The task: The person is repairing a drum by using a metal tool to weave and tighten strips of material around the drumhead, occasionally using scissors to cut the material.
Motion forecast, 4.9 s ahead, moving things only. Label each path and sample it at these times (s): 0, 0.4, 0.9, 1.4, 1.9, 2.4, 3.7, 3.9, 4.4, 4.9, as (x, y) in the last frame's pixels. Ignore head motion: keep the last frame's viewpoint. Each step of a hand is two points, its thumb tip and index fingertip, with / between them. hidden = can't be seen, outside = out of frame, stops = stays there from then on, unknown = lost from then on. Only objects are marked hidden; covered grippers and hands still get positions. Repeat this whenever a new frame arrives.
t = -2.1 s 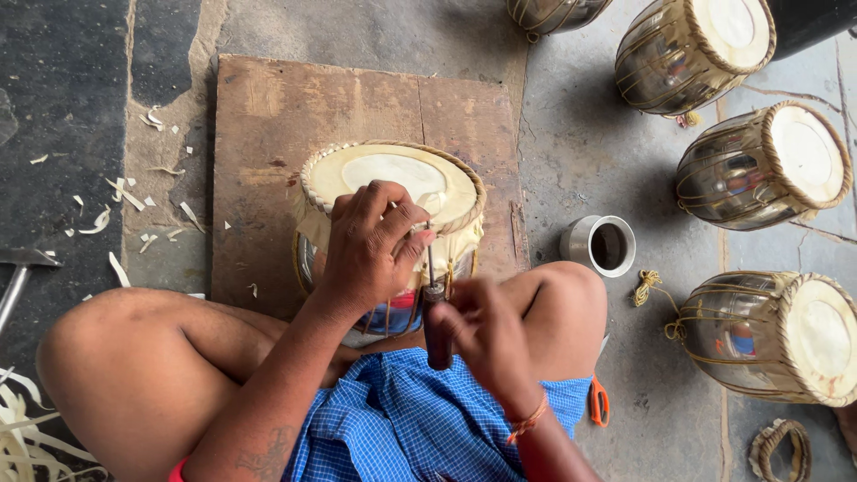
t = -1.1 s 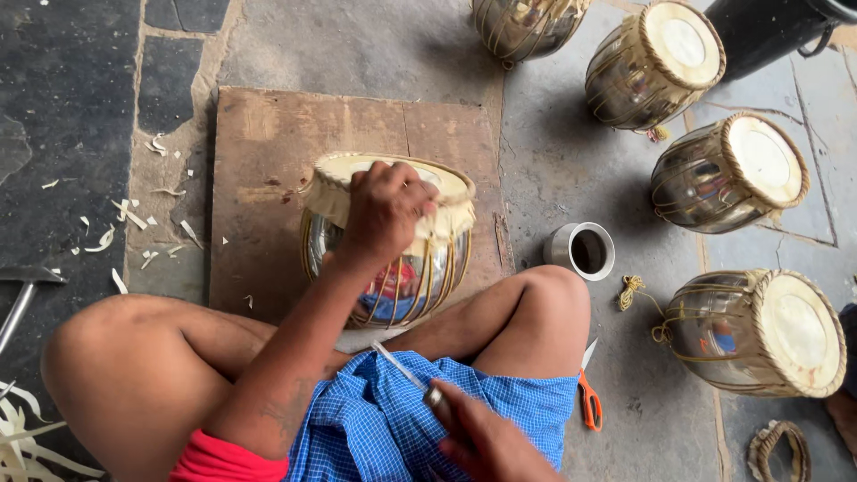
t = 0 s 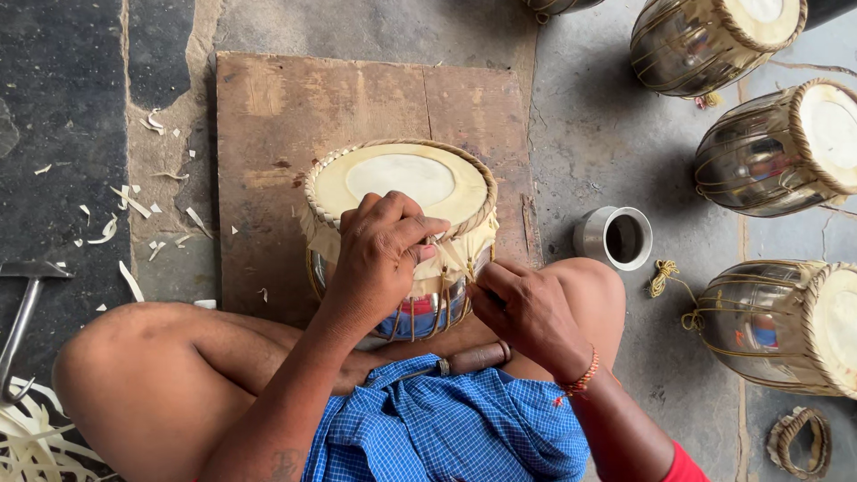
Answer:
steel drum with braided hide head: (399, 234) (405, 248) (393, 198) (402, 214) (397, 235) (396, 225) (376, 178) (388, 185) (404, 226) (404, 226)
wooden-handled awl: (471, 360) (471, 360) (470, 379) (687, 268) (686, 244) (521, 220) (395, 212) (402, 229) (435, 272) (435, 272)
left hand: (429, 250)/(443, 228) (437, 247)/(448, 227) (430, 244)/(425, 226) (411, 315)/(415, 292) (413, 329)/(403, 307) (409, 301)/(408, 267) (385, 215)/(382, 198) (401, 240)/(396, 222) (9, 354)/(5, 350) outside
right hand: (474, 296)/(495, 297) (461, 306)/(480, 307) (483, 397)/(480, 364) (672, 272)/(697, 260) (675, 252)/(712, 235) (586, 198)/(570, 181) (445, 117)/(432, 156) (411, 182)/(401, 170) (522, 212)/(460, 197) (546, 236)/(543, 216)

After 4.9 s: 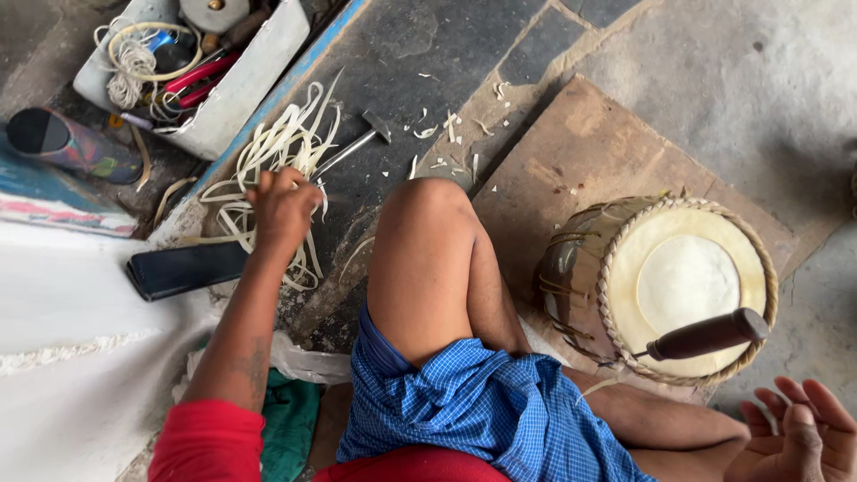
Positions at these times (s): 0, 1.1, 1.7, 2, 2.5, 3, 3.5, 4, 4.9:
wooden-handled awl: (699, 337) (699, 337) (699, 337) (699, 337) (699, 337) (699, 337) (699, 337) (703, 327) (733, 335)
pale rawhide strip: hidden (647, 462) outside (794, 475) outside (644, 407) (550, 405) (525, 417) (546, 423)
left hand: (314, 196)/(316, 195) (603, 376)/(597, 381) (534, 373)/(538, 371) (532, 374)/(532, 371) (590, 417)/(589, 410) (670, 385)/(669, 364) (611, 356)/(617, 347) (599, 363)/(598, 357) (621, 356)/(644, 354)
right hand: (796, 421)/(809, 402) (641, 434)/(655, 421) outside outside outside (609, 447)/(623, 422) (727, 382)/(777, 369) (749, 275)/(753, 270) (788, 310)/(775, 290)

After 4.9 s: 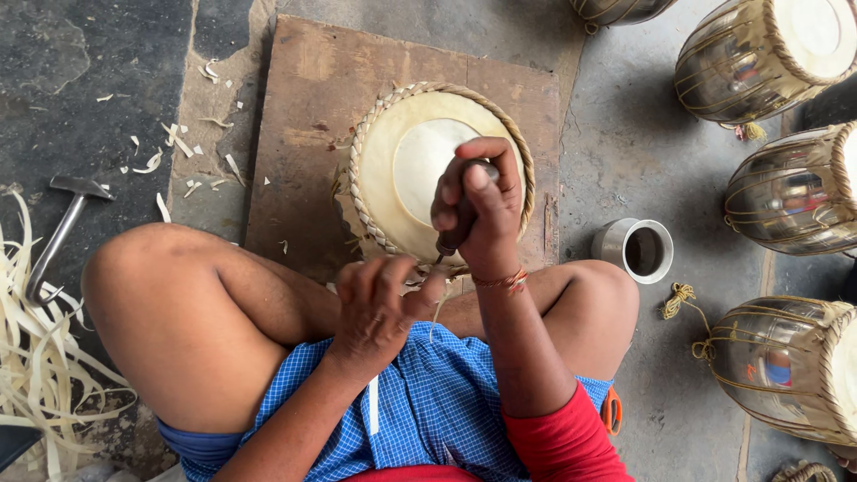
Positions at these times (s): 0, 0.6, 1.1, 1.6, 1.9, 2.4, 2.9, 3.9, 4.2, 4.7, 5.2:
steel drum with braided hide head: (431, 181) (425, 191) (436, 200) (436, 200) (436, 200) (436, 200) (443, 202) (437, 184) (452, 186) (449, 177) (476, 186)
wooden-handled awl: (461, 217) (636, 66) (570, 339) hidden hidden hidden hidden (667, 254) (607, 251) (614, 204) (710, 271)
pale rawhide strip: (374, 399) (434, 259) (438, 268) (474, 268) (480, 258) (491, 299) (475, 186) stops
left hand: (416, 285)/(428, 271) (432, 292)/(449, 280) (408, 300)/(395, 296) (420, 305)/(415, 305) (419, 304)/(415, 307) (417, 303)/(413, 298) (447, 294)/(437, 271) (461, 238)/(445, 226) (473, 267)/(461, 265) (466, 282)/(456, 268) (466, 225)/(430, 238)
right hand: (471, 173)/(462, 159) (623, 102)/(600, 66) (456, 337)/(455, 312) (466, 259)/(469, 261) (485, 268)/(478, 244) (433, 292)/(438, 284) (485, 252)/(491, 246) (707, 246)/(697, 226) (675, 232)/(677, 194) (691, 185)/(682, 152) (708, 265)/(727, 258)

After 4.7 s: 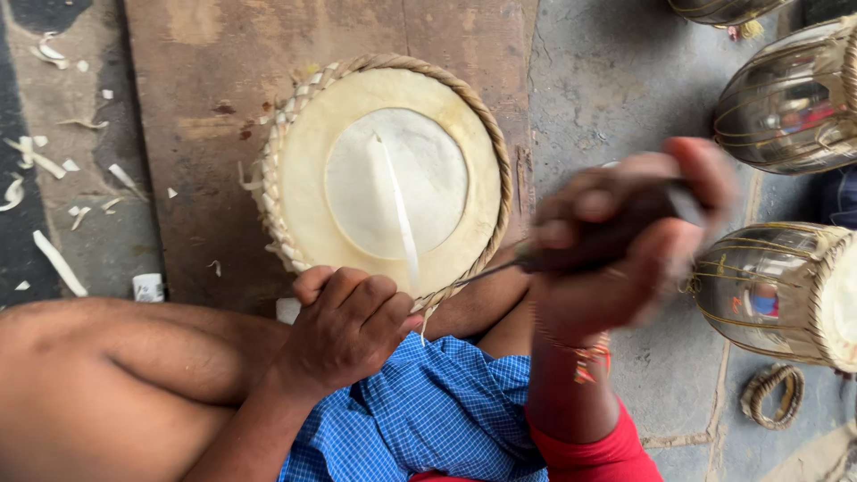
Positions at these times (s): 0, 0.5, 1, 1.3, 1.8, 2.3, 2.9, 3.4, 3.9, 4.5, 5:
steel drum with braided hide head: (386, 185) (421, 194) (381, 162) (368, 147) (351, 140) (340, 120) (358, 153) (390, 180) stops
wooden-handled awl: (596, 241) (700, 235) (744, 203) (503, 169) (414, 155) (371, 213) (356, 198) (386, 201) stops
pale rawhide strip: (403, 221) (403, 221) (403, 221) (403, 221) (403, 221) hidden hidden (373, 316) (371, 307) (367, 297) (365, 291)
left hand: (422, 317)/(407, 302) (411, 256)/(372, 268) (386, 251)/(356, 255) (374, 255)/(350, 251) (359, 224)/(343, 235) (350, 209)/(333, 230) (357, 255)/(332, 250) (367, 304)/(351, 307) (357, 300)/(368, 310) (364, 296)/(369, 293) (358, 284)/(359, 283)
right hand: (706, 235)/(691, 169) (699, 229)/(721, 221) (822, 149)/(798, 138) (585, 90)/(560, 102) (461, 19)/(429, 54) (357, 70)/(332, 117) (360, 122)/(335, 154) (379, 328)/(371, 325) (391, 316)/(383, 304) (391, 309)/(399, 301) (414, 303)/(422, 296)

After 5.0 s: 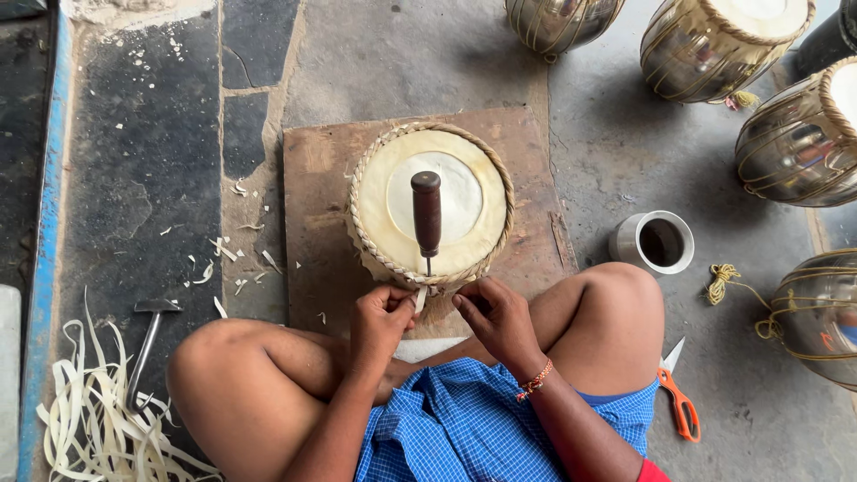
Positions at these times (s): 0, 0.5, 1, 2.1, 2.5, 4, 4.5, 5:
wooden-handled awl: (427, 218) (427, 218) (423, 204) hidden hidden hidden (556, 233) (600, 197)
pale rawhide strip: (420, 300) (422, 298) (422, 291) (441, 223) (434, 214) stops
left hand: (415, 297)/(417, 298) (419, 297)/(420, 297) (419, 295)/(419, 294) (424, 282)/(433, 269) (420, 289)/(425, 273) (448, 286)/(445, 267) (455, 261)/(451, 259) (444, 292)/(436, 263)
right hand: (456, 298)/(463, 295) (446, 303)/(448, 290) (407, 193)/(416, 168) (523, 295)/(508, 286) (446, 312)/(443, 297) (450, 291)/(459, 284) (547, 239)/(563, 225) (632, 165)/(661, 126)

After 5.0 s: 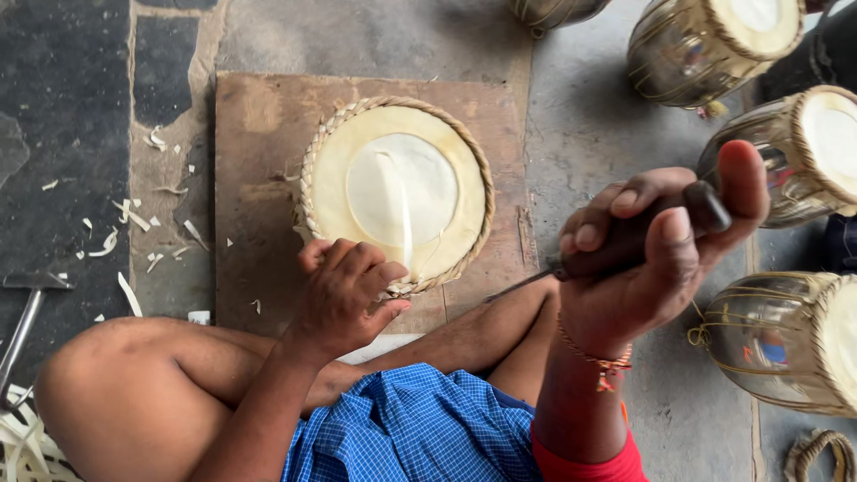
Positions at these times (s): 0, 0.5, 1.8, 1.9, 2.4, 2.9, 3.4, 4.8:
steel drum with braided hide head: (395, 197) (373, 172) (371, 169) (374, 165) (377, 169) (380, 181) (382, 184) (376, 200)
wooden-handled awl: (623, 244) (500, 214) (508, 260) (503, 252) (495, 341) (445, 362) (437, 372) (437, 372)
pale rawhide strip: (404, 214) (404, 214) (404, 214) (404, 214) (404, 214) (404, 214) (404, 214) (427, 305)
left hand: (408, 303)/(402, 271) (407, 287)/(415, 269) (401, 278)/(400, 272) (401, 277)/(396, 278) (401, 279)/(400, 270) (406, 278)/(402, 267) (417, 275)/(405, 266) (406, 267)/(409, 260)
right hand: (679, 220)/(715, 168) (549, 211)/(575, 168) (513, 280)/(482, 249) (512, 280)/(477, 253) (487, 367)/(481, 316) (444, 365)/(442, 320) (443, 288)/(440, 268) (451, 278)/(426, 300)

